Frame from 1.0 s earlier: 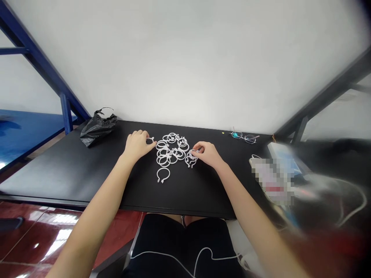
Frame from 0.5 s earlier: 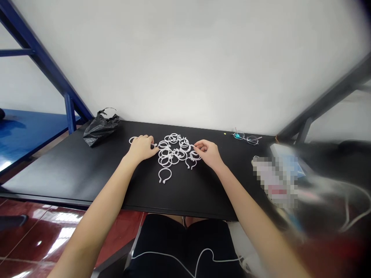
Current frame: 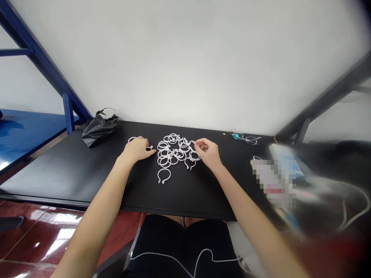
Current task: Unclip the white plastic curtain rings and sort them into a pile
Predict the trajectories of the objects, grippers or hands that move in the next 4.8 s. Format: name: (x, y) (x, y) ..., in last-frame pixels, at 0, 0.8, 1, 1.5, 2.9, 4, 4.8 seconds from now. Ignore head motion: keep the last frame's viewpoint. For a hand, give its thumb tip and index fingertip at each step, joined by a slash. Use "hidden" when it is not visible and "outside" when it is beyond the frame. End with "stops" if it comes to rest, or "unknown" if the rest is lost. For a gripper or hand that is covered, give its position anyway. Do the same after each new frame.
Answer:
white plastic curtain ring: (192, 146) (187, 151) (186, 151) (183, 149) (142, 143) stops
left hand: (154, 150)/(147, 148) (185, 158)/(189, 145) (185, 157)/(190, 146) (182, 153)/(188, 143) (148, 143)/(143, 140) (170, 155)/(178, 149) (178, 152)/(180, 145)
right hand: (196, 145)/(195, 145) (183, 151)/(185, 151) (187, 147)/(187, 149) (186, 152)/(183, 149) (198, 152)/(194, 149) (197, 143)/(198, 144) (197, 142)/(198, 143)

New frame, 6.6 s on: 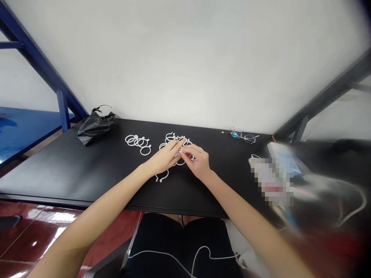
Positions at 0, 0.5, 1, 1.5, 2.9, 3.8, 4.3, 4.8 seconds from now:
white plastic curtain ring: (180, 152) (180, 149) (165, 141) (151, 141) stops
white plastic curtain ring: (162, 173) (162, 173) (162, 173) (162, 173) (169, 152) (178, 151) (176, 149) (174, 149)
left hand: (181, 155)/(188, 139) (182, 154)/(186, 144) (173, 146)/(170, 136) (154, 142)/(152, 142) (171, 154)/(169, 154) (182, 155)/(184, 146) (180, 153)/(179, 146) (180, 154)/(178, 148)
right hand: (181, 153)/(179, 153) (183, 151)/(181, 153) (183, 150)/(181, 144) (187, 148)/(182, 148) (188, 147)/(185, 147) (182, 152)/(179, 149) (182, 150)/(179, 149) (181, 151)/(181, 153)

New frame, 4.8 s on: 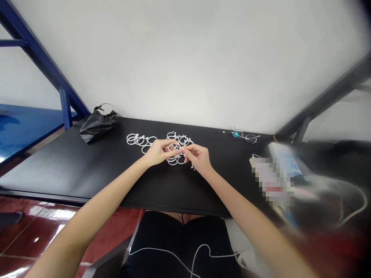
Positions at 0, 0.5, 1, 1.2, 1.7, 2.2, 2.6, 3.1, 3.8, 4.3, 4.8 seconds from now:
white plastic curtain ring: (175, 148) (149, 129) (129, 139) stops
white plastic curtain ring: (165, 147) (165, 147) (165, 147) (165, 147) (166, 147) (168, 146) (170, 145) (175, 144) (177, 144) (171, 144) (179, 148)
white plastic curtain ring: hidden hidden hidden hidden hidden hidden (180, 142) (182, 143) (185, 145) (190, 144) (186, 140)
left hand: (181, 153)/(179, 147) (154, 131)/(150, 123) (146, 138)/(141, 135) (146, 137)/(142, 134) (164, 151)/(173, 146) (167, 150)/(171, 148) (169, 146)/(170, 148) (173, 147)/(173, 147) (175, 147)/(172, 145) (173, 141)/(170, 140) (179, 153)/(182, 146)
right hand: (182, 150)/(182, 151) (186, 145)/(184, 146) (186, 146)/(184, 147) (186, 146)/(184, 148) (186, 145)/(185, 147) (186, 145)/(185, 147) (186, 145)/(185, 147) (184, 148)/(184, 146) (183, 149)/(185, 143) (191, 140)/(192, 143) (188, 141)/(189, 145)

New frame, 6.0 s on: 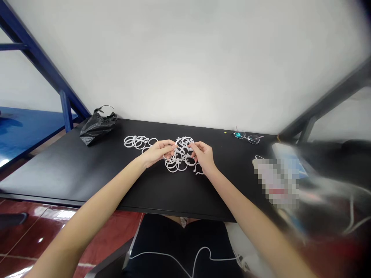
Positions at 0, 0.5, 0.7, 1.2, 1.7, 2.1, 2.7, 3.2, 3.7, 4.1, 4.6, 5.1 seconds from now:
white plastic curtain ring: (173, 149) (170, 149) (170, 149) (172, 151) (173, 151) (169, 150) (175, 152) (176, 158) (154, 137) (149, 141) (153, 142) (153, 142)
left hand: (178, 146)/(176, 149) (174, 141)/(174, 145) (173, 142)/(174, 146) (175, 145)/(175, 149) (178, 150)/(179, 152) (173, 141)/(175, 143) (177, 142)/(179, 145) (172, 149)/(177, 157) (160, 135)/(154, 140) (151, 139)/(149, 140) (154, 143)/(151, 137) (164, 149)/(167, 147)
right hand: (191, 143)/(190, 147) (187, 150)/(188, 150) (183, 157)/(182, 151) (178, 156)/(185, 155) (191, 150)/(189, 149) (194, 151)/(190, 149) (179, 155)/(181, 156) (178, 157)/(178, 158) (182, 153)/(181, 152) (183, 153)/(180, 153) (186, 150)/(184, 149) (186, 149)/(184, 150)

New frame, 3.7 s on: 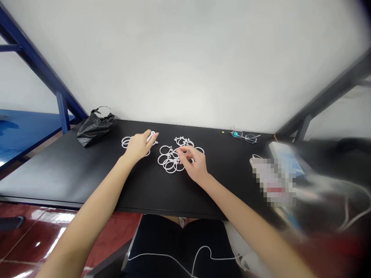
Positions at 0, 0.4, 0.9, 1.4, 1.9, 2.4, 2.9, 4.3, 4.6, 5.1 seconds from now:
white plastic curtain ring: (163, 160) (163, 160) (163, 160) (163, 160) (164, 159) (169, 151) (175, 152) (176, 156) (176, 155) (143, 137)
left hand: (157, 135)/(152, 140) (149, 140)/(147, 141) (152, 143)/(149, 138) (161, 149)/(165, 147) (167, 156)/(171, 152) (171, 147)/(172, 145) (176, 153)/(177, 146) (177, 151)/(177, 151) (178, 151)/(178, 149) (146, 137)/(149, 135)
right hand: (179, 153)/(178, 152) (180, 153)/(178, 153) (184, 150)/(181, 149) (184, 149)/(181, 150) (184, 150)/(182, 149) (183, 150)/(180, 150) (182, 151)/(177, 150) (178, 152)/(179, 151) (179, 151)/(179, 150) (186, 145)/(182, 148)

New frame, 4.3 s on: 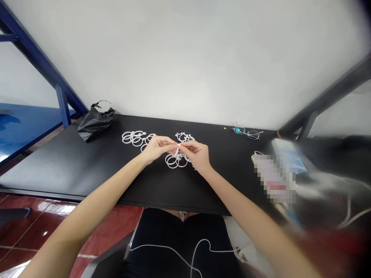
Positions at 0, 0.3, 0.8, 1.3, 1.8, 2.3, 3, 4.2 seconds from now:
white plastic curtain ring: (177, 151) (177, 150) (144, 132) stops
white plastic curtain ring: (167, 146) (167, 146) (167, 146) (167, 146) (167, 146) (175, 147) (178, 149) (173, 140)
left hand: (178, 147)/(178, 146) (180, 146)/(179, 144) (147, 133)/(150, 131) (157, 137)/(162, 136) (170, 149)/(172, 142) (177, 152)/(178, 142) (179, 154)/(180, 145) (177, 143)/(172, 145)
right hand: (180, 148)/(180, 147) (180, 147)/(180, 146) (187, 140)/(184, 143) (188, 140)/(185, 145) (189, 140)/(185, 145) (181, 147)/(179, 142) (180, 147)/(181, 147) (185, 142)/(184, 141)

